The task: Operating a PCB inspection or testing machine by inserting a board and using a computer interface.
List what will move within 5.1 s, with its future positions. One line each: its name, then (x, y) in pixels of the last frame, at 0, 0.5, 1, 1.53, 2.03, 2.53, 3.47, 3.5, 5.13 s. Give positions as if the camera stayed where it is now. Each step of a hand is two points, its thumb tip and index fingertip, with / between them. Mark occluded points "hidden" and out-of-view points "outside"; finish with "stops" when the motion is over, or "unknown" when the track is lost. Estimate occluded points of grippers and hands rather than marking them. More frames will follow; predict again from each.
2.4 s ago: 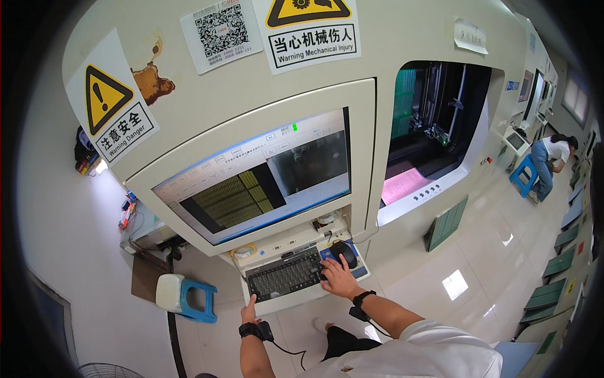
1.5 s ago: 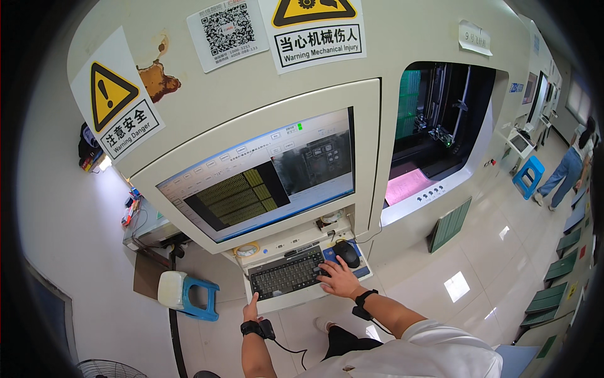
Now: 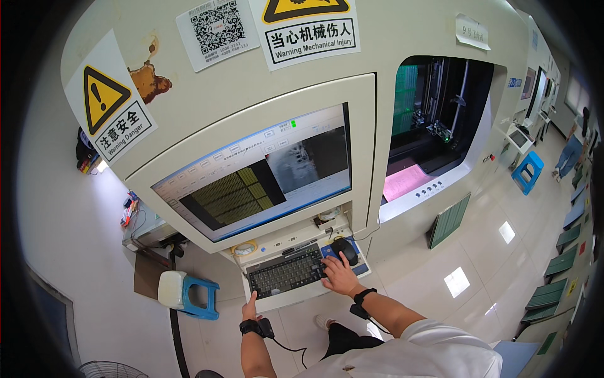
left hand: (256, 291)/(253, 301) (256, 291)/(254, 300) (256, 296)/(254, 300) (255, 297)/(253, 300) (243, 297)/(249, 299) (243, 301)/(249, 302) (244, 305)/(247, 305) (244, 304)/(247, 304) (238, 301)/(249, 304)
right hand: (322, 280)/(327, 272) (322, 281)/(324, 270) (321, 286)/(318, 277) (320, 286)/(317, 276) (341, 260)/(340, 247) (343, 262)/(340, 249) (344, 262)/(341, 249) (344, 262)/(341, 249) (336, 264)/(335, 250)

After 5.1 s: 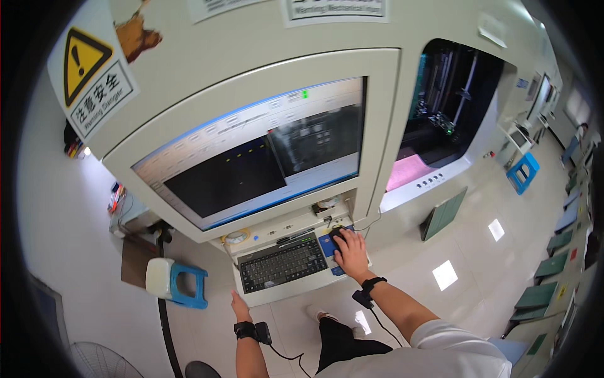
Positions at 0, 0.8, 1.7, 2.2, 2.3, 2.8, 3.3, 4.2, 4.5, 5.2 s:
right hand: (336, 252)/(336, 237) (333, 262)/(331, 260) (329, 265)/(327, 262) (323, 265)/(322, 264) (324, 265)/(323, 264) (323, 266)/(322, 265) (326, 264)/(327, 261) (318, 264)/(319, 254) stops

